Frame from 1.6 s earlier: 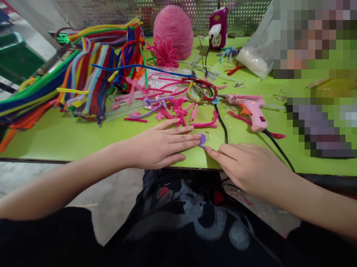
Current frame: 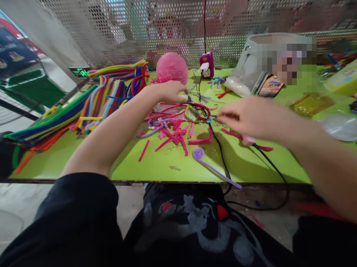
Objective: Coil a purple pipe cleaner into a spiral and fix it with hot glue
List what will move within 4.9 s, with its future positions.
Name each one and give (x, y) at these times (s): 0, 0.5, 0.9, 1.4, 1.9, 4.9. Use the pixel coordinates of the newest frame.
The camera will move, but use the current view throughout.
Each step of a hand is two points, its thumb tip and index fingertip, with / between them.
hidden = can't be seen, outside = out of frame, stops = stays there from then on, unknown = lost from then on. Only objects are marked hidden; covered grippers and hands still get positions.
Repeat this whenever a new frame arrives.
blue pipe cleaner: (124, 99) (167, 95) (151, 77) (139, 90) stops
clear plastic bag of white beads: (166, 109) (166, 109) (166, 109) (169, 109) (166, 80) (172, 92)
left hand: (184, 102)/(184, 96) (163, 95)/(165, 95) (157, 77)/(159, 79) (184, 100)/(183, 99) (167, 57)/(169, 59) (174, 87)/(174, 85)
right hand: (222, 116)/(222, 119) (203, 90)/(201, 90) (176, 103)/(179, 98) (195, 111)/(200, 106) (197, 93)/(197, 89) (181, 94)/(184, 92)

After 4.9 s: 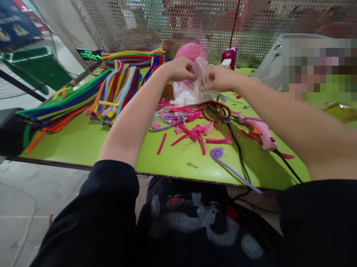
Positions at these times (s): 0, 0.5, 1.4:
clear plastic bag of white beads: (190, 86) (201, 86) (201, 86)
left hand: (193, 81)/(193, 79) (213, 146)/(218, 137) (220, 154)/(220, 159)
right hand: (200, 90)/(202, 87) (226, 150)/(220, 150) (249, 135)/(271, 143)

